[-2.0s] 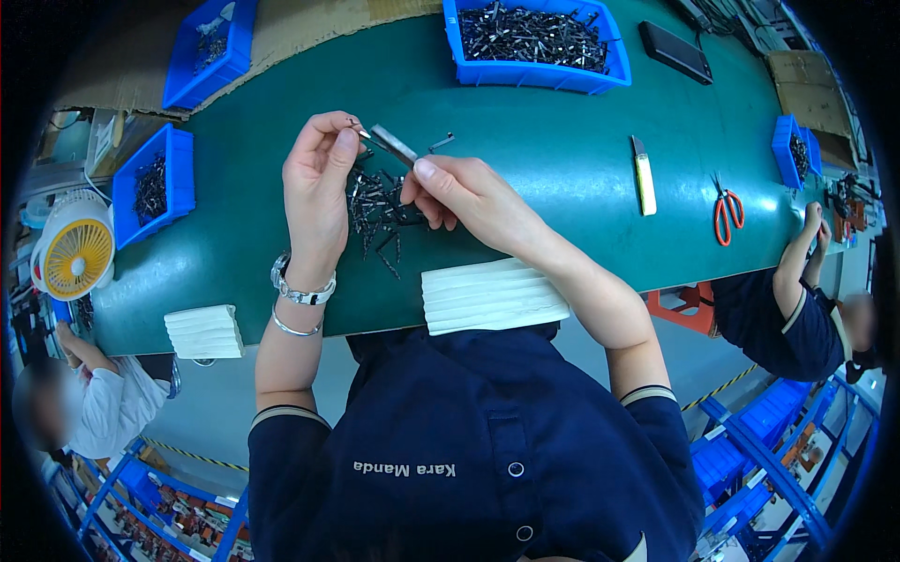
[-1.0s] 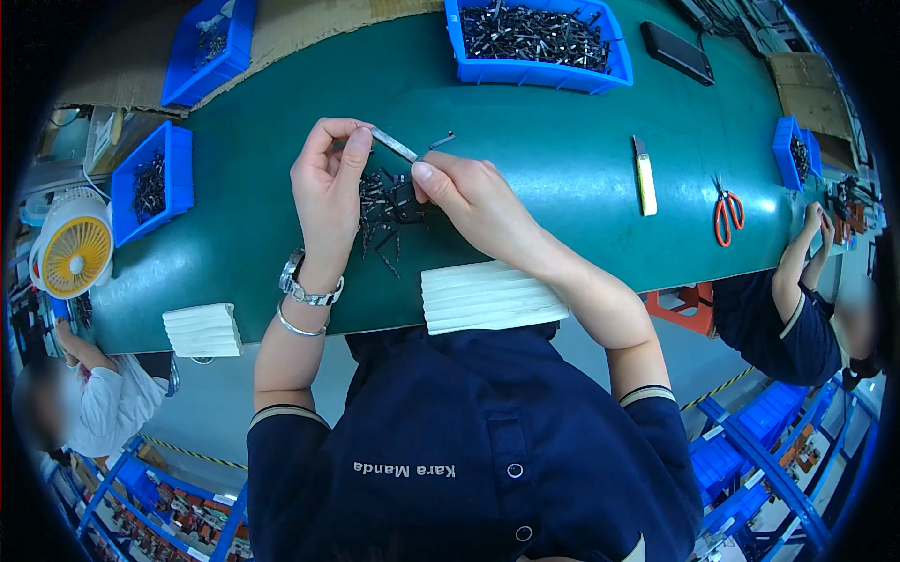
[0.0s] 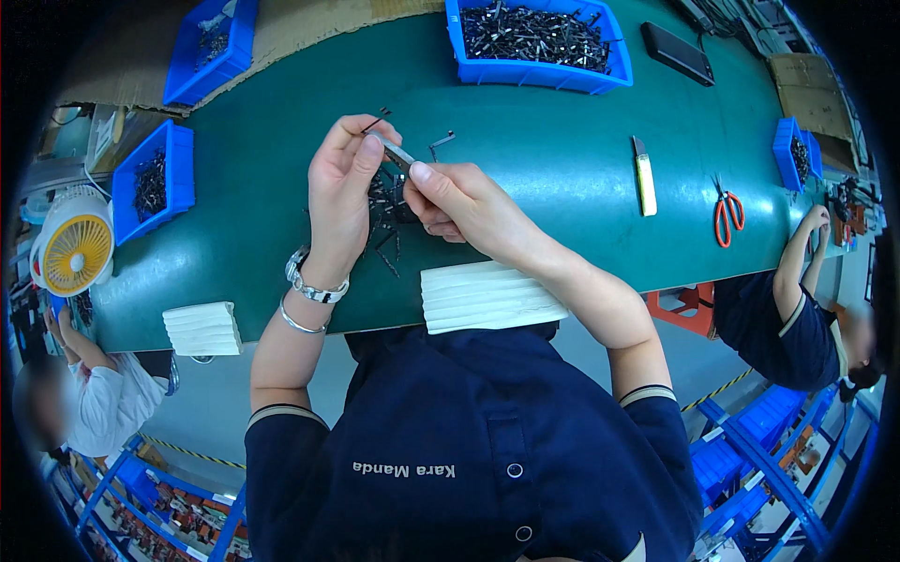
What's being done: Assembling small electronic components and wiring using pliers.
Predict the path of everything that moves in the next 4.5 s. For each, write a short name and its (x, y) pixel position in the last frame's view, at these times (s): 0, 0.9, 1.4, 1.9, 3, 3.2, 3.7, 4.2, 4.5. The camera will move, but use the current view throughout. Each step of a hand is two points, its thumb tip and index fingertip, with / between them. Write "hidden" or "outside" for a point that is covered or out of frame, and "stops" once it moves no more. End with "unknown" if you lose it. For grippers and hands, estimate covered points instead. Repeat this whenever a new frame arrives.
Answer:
red-handled flat-nose pliers: (409, 166) (437, 148) (421, 156) (419, 159) (419, 159) (418, 161) (427, 159) (448, 147) (448, 145)
bent black metal strip: (374, 124) (392, 140) (365, 129) (367, 131) (365, 132) (364, 132) (368, 133) (401, 138) (403, 138)
left hand: (373, 133)/(376, 126) (392, 144)/(399, 130) (370, 135)/(367, 117) (374, 136)/(367, 122) (361, 139)/(352, 126) (358, 139)/(349, 126) (359, 139)/(350, 126) (397, 149)/(401, 123) (402, 151)/(406, 122)
right hand: (413, 163)/(430, 218) (413, 167)/(422, 189) (419, 160)/(425, 185) (418, 162)/(427, 186) (417, 159)/(423, 193) (418, 158)/(422, 201) (408, 171)/(418, 185) (419, 182)/(428, 182) (423, 179)/(428, 180)

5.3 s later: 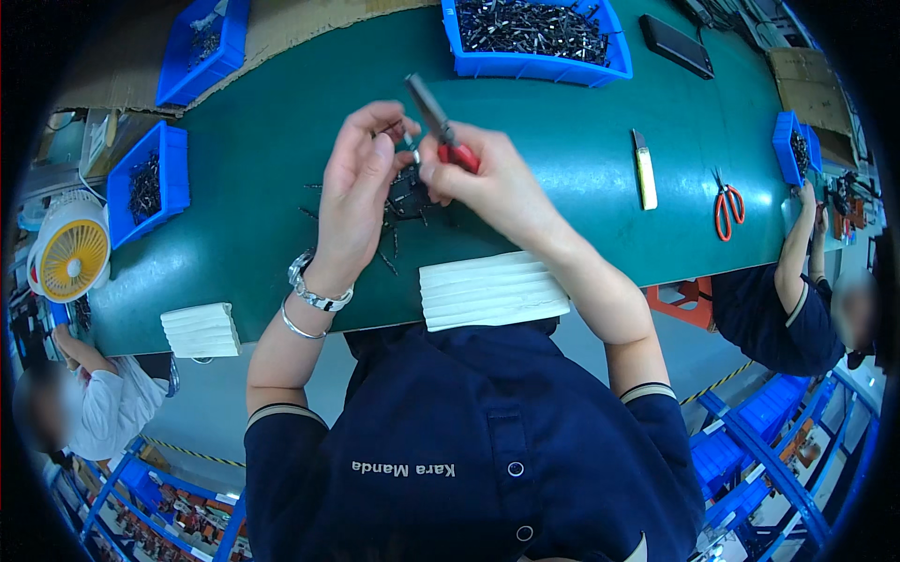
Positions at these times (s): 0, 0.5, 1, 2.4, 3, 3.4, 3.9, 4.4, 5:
red-handled flat-nose pliers: (446, 136) (552, 72) (469, 108) (418, 155) (418, 155) (417, 154) (411, 155) (409, 164) (433, 145)
bent black metal strip: (438, 136) (438, 136) (413, 134) (362, 122) (357, 117) (362, 117) (373, 109) (366, 117) (388, 131)
left hand: (379, 134)/(393, 107) (426, 154)/(416, 133) (402, 133)/(400, 125) (360, 124)/(365, 112) (363, 125)/(358, 132) (364, 122)/(357, 115) (370, 122)/(372, 113) (364, 127)/(370, 121) (388, 136)/(397, 119)
right hand: (427, 161)/(433, 165) (544, 64)/(527, 92) (460, 108)/(448, 140) (415, 151)/(427, 198) (412, 163)/(431, 181) (414, 156)/(426, 188) (415, 152)/(428, 207) (414, 156)/(426, 216) (411, 160)/(423, 188)

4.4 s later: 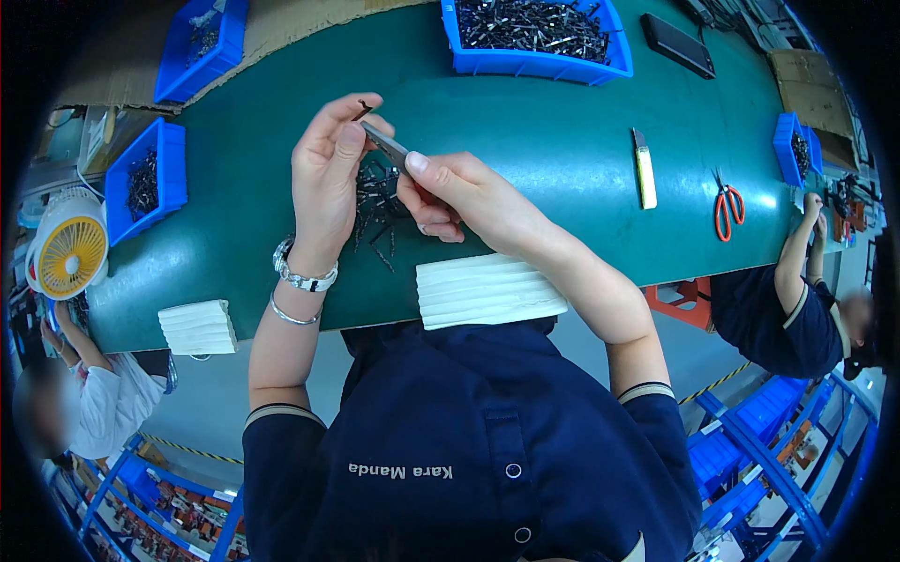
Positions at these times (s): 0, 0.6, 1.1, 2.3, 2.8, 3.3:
red-handled flat-nose pliers: (405, 160) (429, 141) (418, 147) (414, 148) (415, 147) (532, 195)
bent black metal strip: (361, 114) (384, 127) (354, 115) (358, 120) (357, 119) (360, 140)
left hand: (360, 124)/(366, 118) (384, 132)/(393, 115) (363, 121)/(359, 104) (359, 125)/(351, 111) (358, 127)/(348, 112) (353, 136)/(352, 116)
right hand: (409, 152)/(422, 213) (407, 157)/(419, 184) (414, 149)/(418, 181) (410, 148)/(418, 188) (409, 149)/(424, 175) (532, 209)/(546, 189)

